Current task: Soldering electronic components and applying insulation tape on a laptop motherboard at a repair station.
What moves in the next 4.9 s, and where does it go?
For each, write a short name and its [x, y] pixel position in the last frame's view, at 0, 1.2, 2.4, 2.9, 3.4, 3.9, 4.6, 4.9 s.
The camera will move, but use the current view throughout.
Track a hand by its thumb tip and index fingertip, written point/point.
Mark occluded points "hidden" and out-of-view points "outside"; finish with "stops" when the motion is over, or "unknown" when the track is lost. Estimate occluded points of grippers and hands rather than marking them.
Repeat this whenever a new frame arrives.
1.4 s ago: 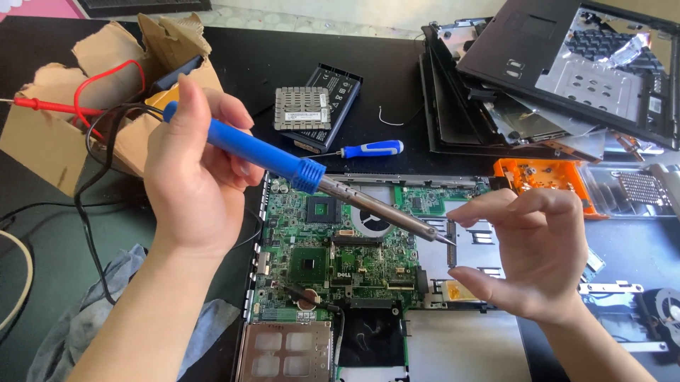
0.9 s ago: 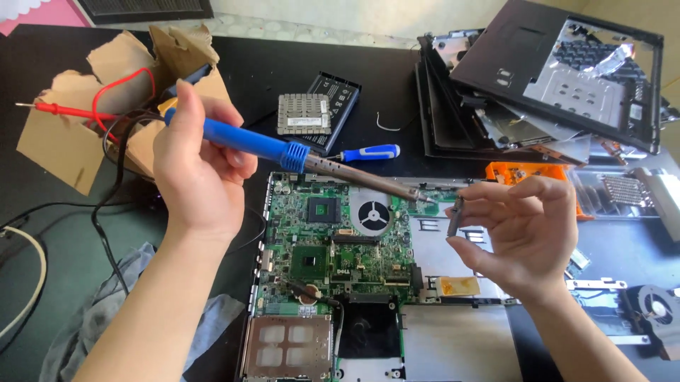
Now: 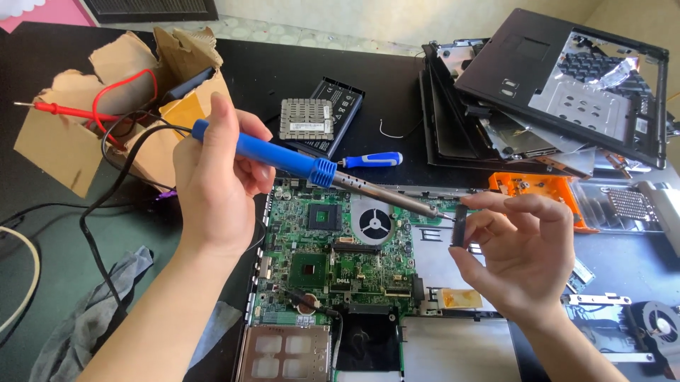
blue-handled soldering iron: [317, 171] [320, 180] [317, 181] [317, 180] [327, 185] stops
small black connector strip: [459, 226] [461, 238] [472, 248] [468, 245] [454, 245] stops
left hand: [217, 101]/[272, 141] [224, 106]/[276, 146] [223, 103]/[273, 146] [225, 102]/[274, 145] [238, 110]/[282, 152] [241, 111]/[283, 155] [248, 113]/[287, 158] [251, 114]/[286, 159]
right hand: [458, 257]/[510, 215] [461, 272]/[528, 214] [463, 283]/[558, 235] [454, 275]/[546, 235] [446, 274]/[544, 213] [443, 281]/[512, 221] stops

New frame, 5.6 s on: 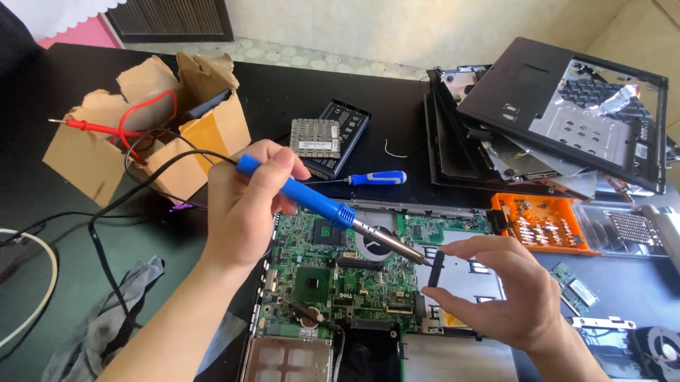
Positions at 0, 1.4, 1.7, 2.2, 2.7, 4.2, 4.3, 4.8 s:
blue-handled soldering iron: [336, 212] [292, 213] [292, 210] [297, 212] [307, 211] [333, 226] [329, 227] [315, 222]
small black connector strip: [436, 270] [419, 281] [427, 281] stops
small box of yellow rosin flux: [455, 318] [455, 318] [455, 318] [455, 318] [455, 318] [438, 275] [440, 274] [445, 281]
left hand: [285, 155]/[302, 186] [270, 151]/[286, 173] [263, 145]/[284, 171] [269, 149]/[285, 174] [261, 142]/[283, 172] [277, 168]/[310, 199] [269, 167]/[305, 201] [231, 159]/[279, 191]
right hand: [427, 299]/[478, 252] [424, 292]/[416, 274] [427, 296]/[422, 269] [436, 278]/[434, 258] [483, 336]/[467, 305] [449, 296]/[463, 264] [452, 299]/[480, 263] [454, 304]/[512, 276]

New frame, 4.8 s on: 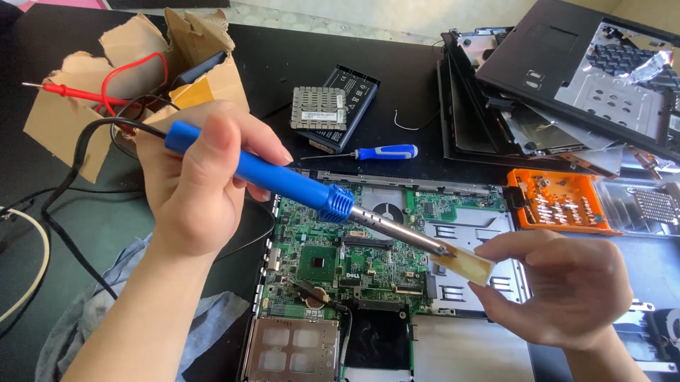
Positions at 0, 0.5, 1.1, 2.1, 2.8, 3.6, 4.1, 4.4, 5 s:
blue-handled soldering iron: [323, 198] [318, 199] [298, 193] [321, 182] [353, 165] [372, 169] [311, 176] [307, 177] [304, 177]
small box of yellow rosin flux: [463, 263] [465, 267] [466, 272] [453, 245] [471, 191] [473, 198] [447, 233] [448, 235] [444, 239]
left hand: [222, 121]/[281, 163] [222, 119]/[278, 163] [183, 102]/[247, 151] [245, 109]/[285, 150] [313, 140]/[306, 151] [336, 176]/[326, 147] [260, 170]/[251, 132] [254, 173]/[238, 135] [248, 171]/[237, 135]
right hand: [470, 288]/[539, 259] [474, 292]/[535, 277] [474, 306]/[539, 279] [464, 274]/[518, 243] [481, 215]/[525, 198] [475, 220]/[528, 201] [457, 263]/[498, 231] [455, 265]/[493, 235] [452, 267]/[487, 236]

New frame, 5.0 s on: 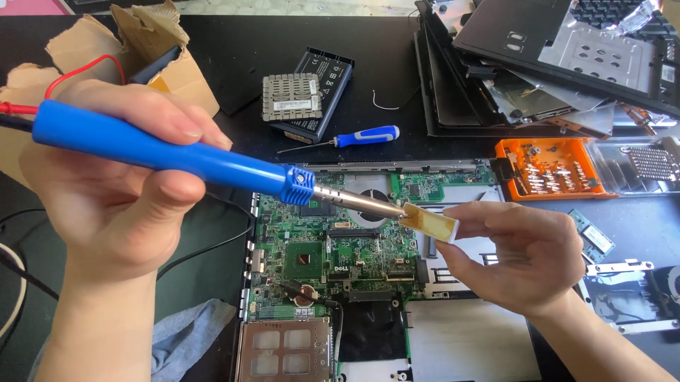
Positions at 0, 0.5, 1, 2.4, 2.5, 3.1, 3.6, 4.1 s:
blue-handled soldering iron: [260, 176] [255, 176] [264, 181] [269, 176] [271, 176] [269, 178] [270, 181] [276, 180]
small box of yellow rosin flux: [429, 223] [431, 228] [433, 230] [451, 228] [453, 228] [449, 235] stops
left hand: [191, 178]/[179, 138] [177, 177]/[151, 130] [187, 177]/[131, 111] [191, 176]/[196, 149] [192, 177]/[194, 147] [193, 177]/[196, 144] [195, 179]/[198, 143] [197, 171]/[201, 141]
right hand: [439, 251]/[472, 216] [441, 256]/[460, 217] [440, 260]/[481, 224] [460, 256]/[529, 248] [461, 256]/[529, 249] [452, 256]/[517, 263] [450, 259]/[512, 256] [450, 257]/[512, 254]

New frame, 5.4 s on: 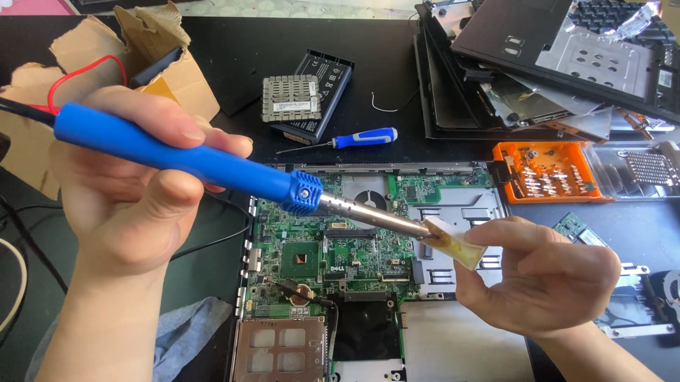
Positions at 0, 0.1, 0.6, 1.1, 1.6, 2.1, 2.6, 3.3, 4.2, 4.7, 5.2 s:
blue-handled soldering iron: [268, 183] [269, 183] [270, 184] [262, 178] [284, 194] [266, 187] [263, 184] [200, 155] [229, 137] [218, 142] [237, 157]
small box of yellow rosin flux: [454, 244] [454, 245] [453, 240] [456, 232] [449, 242] [451, 242] [453, 240] [463, 236] [449, 259] [444, 262] [444, 262]
left hand: [184, 177]/[188, 139] [186, 178]/[189, 140] [190, 181]/[189, 142] [182, 175]/[174, 138] [202, 190]/[201, 151] [179, 184]/[176, 145] [174, 180]/[181, 140] [91, 134]/[103, 91] [191, 100]/[199, 90] [171, 104]/[188, 89] [197, 120]/[213, 106]
right hand: [454, 268]/[519, 274] [452, 270]/[517, 276] [451, 262]/[517, 274] [455, 255]/[521, 258] [450, 263]/[517, 275] [452, 263]/[514, 272] [453, 267]/[519, 273] [469, 247]/[520, 248] [467, 261]/[436, 229] [442, 247]/[418, 228] [434, 243]/[434, 233]

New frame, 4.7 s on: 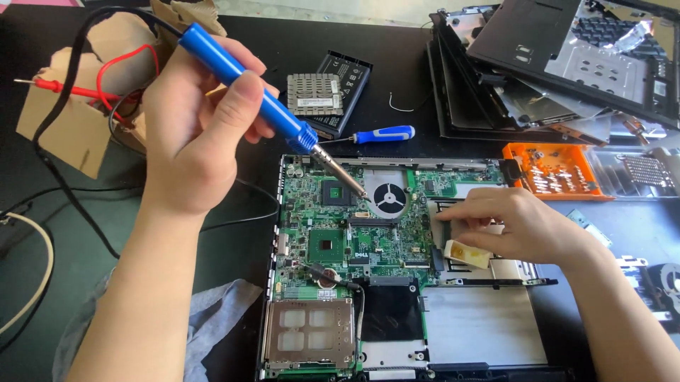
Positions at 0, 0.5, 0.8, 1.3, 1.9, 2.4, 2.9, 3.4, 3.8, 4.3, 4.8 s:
blue-handled soldering iron: [283, 121] [302, 135] [305, 136] [300, 131] [293, 128] [299, 129] [295, 125] [310, 149] [321, 158] [321, 158] [312, 158]
small black connector strip: [445, 231] [446, 228] [447, 207] [420, 239] [447, 226] [443, 218] [423, 240] [411, 241] [408, 242] [561, 120] [567, 123]
left hand: [251, 82]/[257, 72] [277, 96]/[281, 87] [284, 103]/[287, 88] [278, 98]/[279, 86] [229, 66]/[243, 61] [223, 69]/[240, 63] [223, 68]/[239, 63] [294, 111]/[297, 103] [323, 134]/[321, 122] [315, 127]/[318, 118] [304, 123]/[308, 117]
right hand: [461, 237]/[437, 219] [452, 234]/[452, 225] [451, 223]/[458, 219] [438, 244]/[432, 240] [450, 238]/[451, 240] [465, 225]/[501, 214] [422, 255]/[426, 232] [422, 253]/[417, 228] [419, 253]/[416, 241] [560, 142]/[560, 140] [574, 141]/[575, 119]

